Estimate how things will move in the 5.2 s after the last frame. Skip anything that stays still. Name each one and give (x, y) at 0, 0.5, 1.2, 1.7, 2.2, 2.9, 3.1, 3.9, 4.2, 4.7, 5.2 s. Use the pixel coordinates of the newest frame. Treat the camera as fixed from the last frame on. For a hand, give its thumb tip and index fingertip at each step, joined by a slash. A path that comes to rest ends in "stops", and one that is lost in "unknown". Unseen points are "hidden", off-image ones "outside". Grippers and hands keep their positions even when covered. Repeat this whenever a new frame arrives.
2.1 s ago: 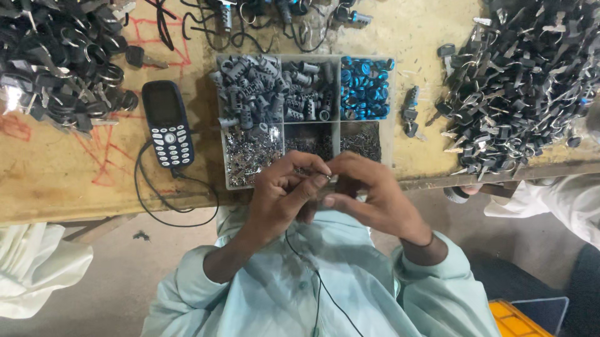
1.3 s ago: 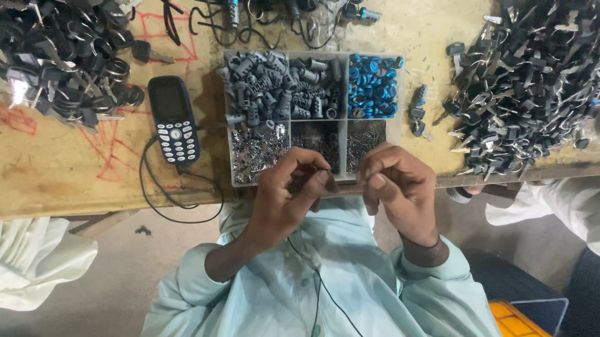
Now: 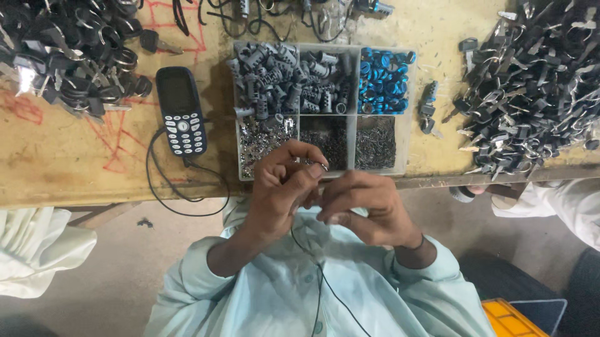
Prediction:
grey lock cylinder core: hidden hidden hidden hidden hidden hidden hidden hidden (326, 149) (335, 164) (342, 157)
small silver lock shutter piece: (324, 167) (333, 177) (318, 164) (329, 160) (343, 173) (344, 187) (341, 184) (325, 174) (318, 161) hidden hidden
left hand: (316, 169)/(319, 163) (327, 180)/(329, 174) (310, 162)/(316, 158) (322, 162)/(325, 157) (336, 175)/(337, 169) (339, 185)/(342, 178) (332, 188)/(334, 182) (318, 173)/(320, 169) (313, 162)/(317, 161) (326, 174)/(325, 170) (340, 174)/(335, 153)
right hand: (333, 218)/(332, 217) (336, 199)/(332, 179) (394, 192)/(394, 181) (372, 153)/(377, 143) (357, 183)/(363, 176) (345, 191)/(359, 182) (342, 192)/(346, 186) (330, 103)/(340, 85) (337, 147)/(327, 121) (352, 166)/(337, 158) (349, 169)/(344, 148)

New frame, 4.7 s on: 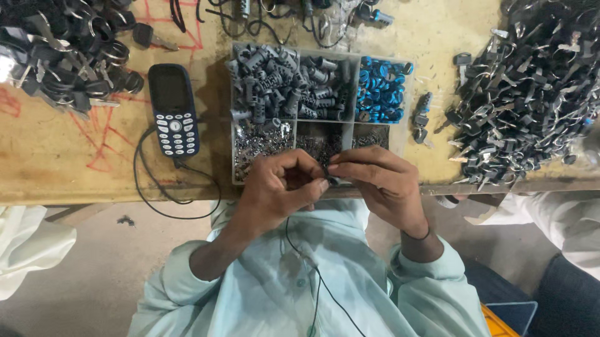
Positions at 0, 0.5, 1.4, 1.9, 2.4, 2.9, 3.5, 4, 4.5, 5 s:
black keys on a ring with a blue-capped lock cylinder: (422, 118) (422, 118) (422, 118) (422, 118) (422, 118) (422, 118) (377, 161) (333, 167) (341, 165) (349, 172)
grey lock cylinder core: (333, 174) (340, 167) (329, 177) (332, 181) (336, 185) (339, 189) (340, 187) (322, 185) (329, 184) (329, 183)
blue lock cap: hidden hidden hidden (380, 164) (349, 201) (350, 191) (352, 190) (347, 187) (341, 185) (339, 186)
left hand: (323, 183)/(321, 179) (337, 185)/(334, 162) (329, 180)/(329, 174) (335, 190)/(348, 181) (333, 215)/(343, 207) (338, 192)/(354, 179) (335, 194)/(348, 176) (327, 191)/(329, 174) (335, 190)/(334, 170) (329, 193)/(334, 171)
right hand: (349, 176)/(336, 168) (346, 180)/(343, 159) (408, 72)/(411, 76) (386, 175)/(385, 154) (358, 203)/(357, 181) (422, 154)/(431, 139) (365, 180)/(399, 175) (323, 206)/(342, 171) (346, 200)/(363, 172) (359, 186)/(371, 182)

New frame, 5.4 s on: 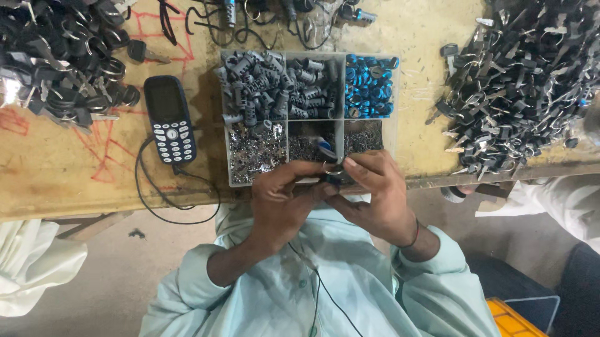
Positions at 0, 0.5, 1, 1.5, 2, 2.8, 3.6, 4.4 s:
small silver lock shutter piece: hidden hidden hidden hidden hidden (322, 178) hidden (331, 188)
left hand: (330, 188)/(328, 168) (290, 177)/(293, 181) (267, 166)/(264, 161) (271, 168)/(268, 160) (313, 178)/(317, 163) (317, 184)/(314, 173) (320, 179)/(320, 172) (322, 191)/(323, 183)
right hand: (328, 194)/(347, 160) (417, 115)/(506, 49) (320, 167)/(326, 159) (325, 164)/(328, 154) (333, 177)/(329, 177) (327, 179)/(334, 170) (365, 157)/(369, 149) (334, 196)/(341, 186)

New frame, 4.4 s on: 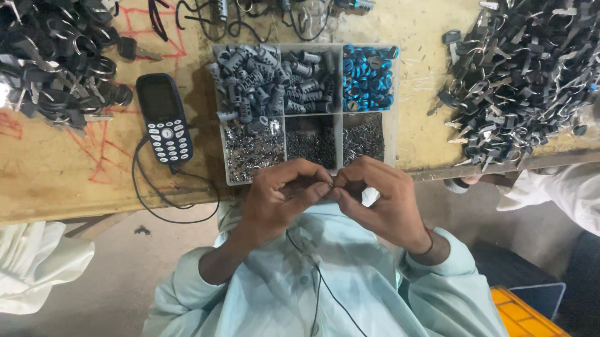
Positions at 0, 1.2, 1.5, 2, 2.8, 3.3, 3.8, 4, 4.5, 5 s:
small silver lock shutter piece: (332, 185) (328, 175) (327, 173) (355, 133) (382, 121) (392, 141) (383, 126) (393, 142) (372, 137) (368, 172)
left hand: (323, 188)/(324, 180) (314, 196)/(314, 187) (317, 181)/(326, 174) (349, 136)/(355, 134) (377, 122)/(380, 123) (389, 143)/(389, 141) (381, 128)/(382, 130) (391, 144)/(389, 141) (376, 142)/(374, 135) (361, 172)/(364, 166)
right hand: (336, 193)/(342, 183) (329, 190)/(322, 180) (336, 176)/(338, 164) (412, 164)/(410, 155) (384, 158)/(395, 145) (378, 157)/(392, 146) (387, 154)/(400, 146) (377, 157)/(391, 148) (392, 158)/(395, 155) (373, 175)/(381, 169)

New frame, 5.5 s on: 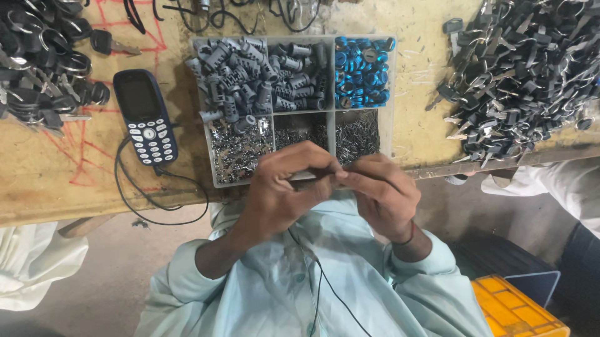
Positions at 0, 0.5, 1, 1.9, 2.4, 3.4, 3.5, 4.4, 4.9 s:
grey lock cylinder core: hidden hidden hidden (328, 174) (334, 172) hidden hidden hidden (323, 189)
blue lock cap: hidden hidden hidden hidden hidden hidden hidden (330, 169) (335, 188)
black-headed keys on a ring: hidden hidden hidden hidden hidden hidden hidden (363, 161) (357, 187)
small silver lock shutter piece: (337, 181) (317, 187) (318, 183) hidden hidden hidden hidden hidden hidden
left hand: (333, 181)/(334, 172) (306, 187)/(312, 182) (310, 185)/(314, 179) (318, 185)/(314, 179) (329, 184)/(328, 163) (314, 188)/(329, 169) (326, 188)/(337, 164) (322, 171)/(333, 155) (326, 189)/(331, 173)
right hand: (346, 171)/(352, 169) (313, 88)/(309, 68) (295, 76)/(288, 55) (344, 177)/(327, 167) (338, 174)/(341, 146) (339, 172)/(342, 156) (339, 180)/(340, 157) (355, 163)/(378, 144) (351, 178)/(366, 168)

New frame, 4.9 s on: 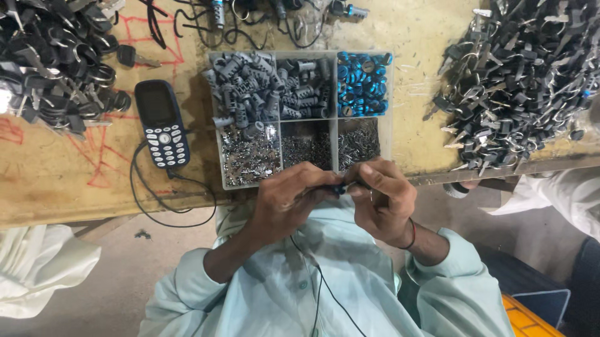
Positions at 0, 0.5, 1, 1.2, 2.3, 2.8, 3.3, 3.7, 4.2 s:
grey lock cylinder core: (328, 190) hidden hidden hidden (322, 189) (315, 192) (319, 192) (323, 194) (327, 196)
blue lock cap: (339, 189) (344, 183) (340, 190) (339, 190) (337, 187) (327, 191) (328, 190) (333, 195) (340, 195)
black-headed keys on a ring: (361, 188) (364, 180) (367, 187) (355, 182) (355, 185) (342, 191) (341, 183) (347, 185) (353, 191)
left hand: (331, 191)/(336, 175) (326, 188)/(336, 169) (325, 196)/(336, 179) (330, 194)/(332, 177) (313, 210)/(302, 165) (320, 202)/(320, 176) (321, 194)/(318, 172) (317, 197)/(324, 175) (326, 215)/(328, 174)
right hand: (355, 181)/(369, 169) (371, 181)/(384, 174) (375, 187)/(382, 182) (351, 186)/(364, 171) (359, 188)/(360, 167) (348, 199)/(349, 179) (348, 185)/(351, 179) (350, 182)/(361, 182) (361, 207)/(367, 195)

